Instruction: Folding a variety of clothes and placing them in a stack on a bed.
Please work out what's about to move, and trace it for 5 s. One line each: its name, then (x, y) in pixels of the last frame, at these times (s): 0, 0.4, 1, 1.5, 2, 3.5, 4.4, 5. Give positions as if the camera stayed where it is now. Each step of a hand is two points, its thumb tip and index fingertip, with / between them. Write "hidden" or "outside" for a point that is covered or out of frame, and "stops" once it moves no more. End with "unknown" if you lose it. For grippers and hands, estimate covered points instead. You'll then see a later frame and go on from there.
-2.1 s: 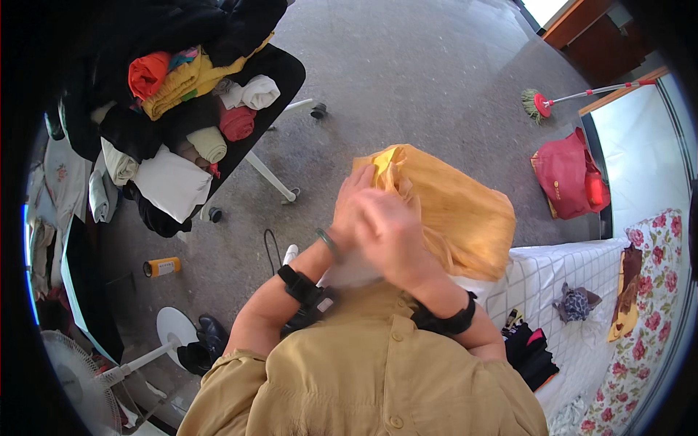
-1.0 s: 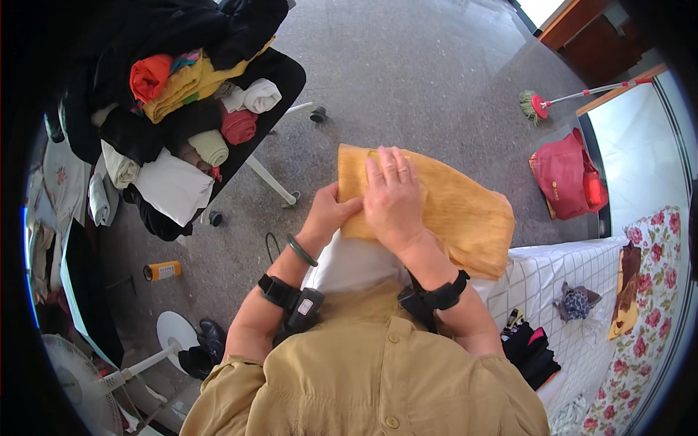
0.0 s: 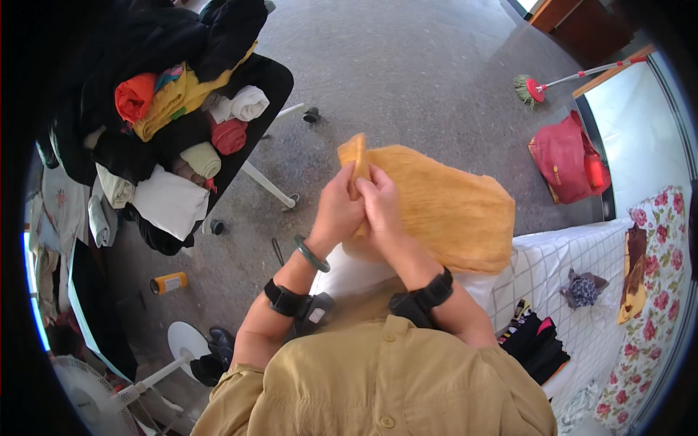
orange garment with yellow trim: (431, 209) (449, 207) (446, 203) (434, 212) (434, 210) (447, 211) (452, 204) (440, 216)
left hand: (371, 191)/(364, 166) (393, 206)/(381, 176) (398, 267)/(405, 227) (399, 268)/(405, 238) (357, 197)/(366, 196) (384, 218)/(380, 182) (391, 253)/(396, 216) (363, 227)/(369, 206)
right hand: (362, 178)/(356, 166) (396, 171)/(396, 155) (363, 177)/(368, 173) (358, 195)/(361, 171) (370, 187)/(377, 165) (394, 206)/(407, 178) (367, 197)/(363, 190) (359, 195)/(362, 174)

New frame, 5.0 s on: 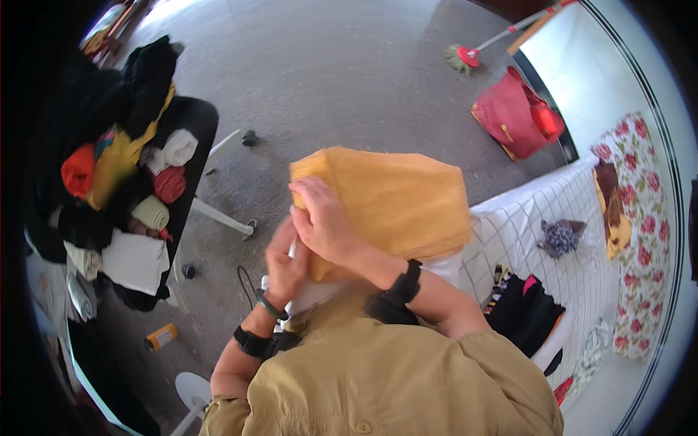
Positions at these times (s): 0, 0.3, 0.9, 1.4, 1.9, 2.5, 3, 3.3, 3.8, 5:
orange garment with yellow trim: (382, 207) (383, 211) (373, 217) (392, 206) (395, 206) (395, 199) (398, 210) (392, 213) (378, 220) (368, 224)
left hand: (310, 238)/(311, 217) (300, 215)/(302, 197) (299, 223)/(284, 192) (334, 220)/(318, 193) (357, 265)/(360, 250) (350, 266)/(352, 251) (329, 243)/(310, 214) (335, 236)/(318, 201) (306, 238)/(291, 193) (358, 273)/(358, 237)
right hand: (297, 209)/(294, 188) (304, 201)/(299, 182) (298, 206)/(287, 199) (331, 192)/(331, 173) (342, 193)/(341, 169) (324, 177)/(319, 160) (346, 210)/(347, 190) (335, 206)/(333, 189) (304, 219)/(296, 206) (322, 164)/(325, 142)

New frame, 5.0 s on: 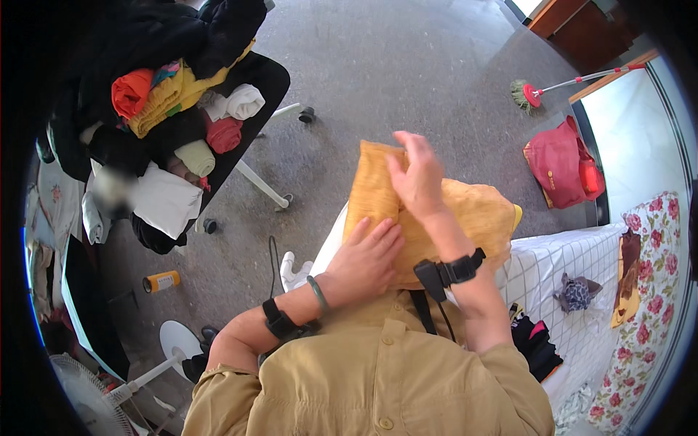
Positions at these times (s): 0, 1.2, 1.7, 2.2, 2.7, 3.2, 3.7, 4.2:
orange garment with yellow trim: (414, 231) (433, 230) (421, 227) (404, 225) (416, 220) (449, 193) (409, 218) (410, 220)
left hand: (390, 275)/(401, 241) (368, 236)/(362, 208) (349, 216)/(354, 197) (342, 237)/(338, 214) (342, 192)/(349, 174) (351, 145)/(358, 136) (332, 189)/(337, 177) (333, 191)/(337, 180)
right hand: (386, 160)/(395, 141) (371, 203)/(369, 181) (351, 192)/(351, 174) (475, 223)/(494, 210) (490, 229)/(505, 219) (520, 242)/(527, 229) (460, 275)/(472, 254) (466, 277)/(468, 264)

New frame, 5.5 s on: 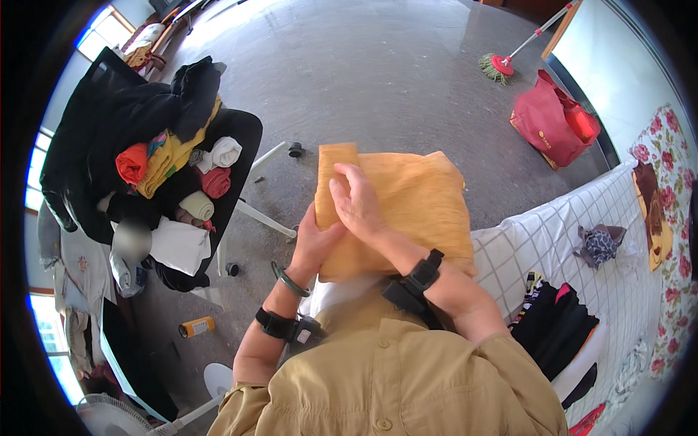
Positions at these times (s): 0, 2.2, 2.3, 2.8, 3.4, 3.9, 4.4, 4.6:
orange garment with yellow trim: (398, 213) (402, 210) (402, 205) (391, 196) (408, 205) (406, 205) (402, 209) (399, 208)
left hand: (345, 223)/(334, 201) (390, 259)/(398, 233) (393, 258)/(402, 232) (386, 258)/(395, 232) (346, 211)/(332, 189) (359, 225)/(350, 201) (353, 221)/(335, 189) (359, 225)/(339, 191)
right hand: (332, 184)/(336, 170) (341, 188)/(346, 186) (355, 161)/(365, 163) (387, 204)/(389, 187) (371, 215)/(376, 187) (366, 214)/(368, 189) (336, 187)/(342, 165) (342, 184)/(349, 166)

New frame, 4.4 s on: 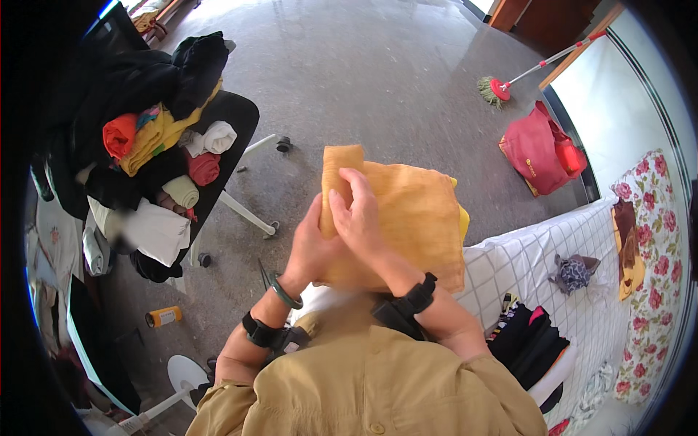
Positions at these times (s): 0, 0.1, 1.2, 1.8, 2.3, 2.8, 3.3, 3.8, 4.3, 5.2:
orange garment with yellow trim: (398, 223) (395, 222) (418, 220) (374, 235) (379, 230) (373, 232) (376, 232) (375, 225) stops
left hand: (348, 229)/(332, 194) (353, 234)/(336, 196) (369, 241)/(358, 221) (344, 256)/(340, 222) (341, 259)/(339, 231) (344, 256)/(339, 229) (342, 250)/(340, 210) (347, 262)/(362, 229) (340, 290)/(349, 264) (355, 277)/(352, 249)
right hand: (335, 192)/(344, 171) (341, 190)/(349, 172) (382, 198)/(390, 185) (369, 190)/(375, 169) (356, 168)/(358, 169) (371, 207)/(380, 185) (366, 201)/(367, 190) (401, 189)/(388, 186) (385, 186)/(386, 177) (380, 181)/(397, 161)

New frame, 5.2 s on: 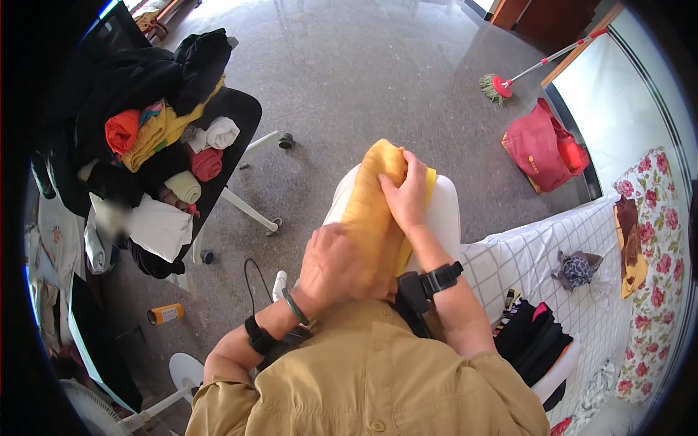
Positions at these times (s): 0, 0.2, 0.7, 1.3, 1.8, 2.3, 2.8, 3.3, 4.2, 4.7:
orange garment with yellow trim: (378, 221) (382, 226) (376, 210) (386, 238) (387, 239) (388, 239) (388, 239) (392, 259) (388, 252) (392, 253)
left hand: (358, 272)/(356, 244) (362, 269)/(354, 222) (329, 243)/(340, 219) (331, 272)/(340, 262) (326, 225)/(312, 201) (324, 227)/(324, 204) (327, 239)/(332, 210) (303, 284)/(311, 269) (326, 223)/(323, 205) (375, 233)/(374, 229)
right hand: (383, 177)/(400, 156) (385, 181)/(374, 163) (420, 175)/(416, 167) (449, 275)/(447, 265) (453, 231)/(458, 214) (456, 236)/(456, 214) (449, 240)/(449, 216) (475, 286)/(476, 278) (456, 234)/(457, 234) (458, 232)/(464, 220)

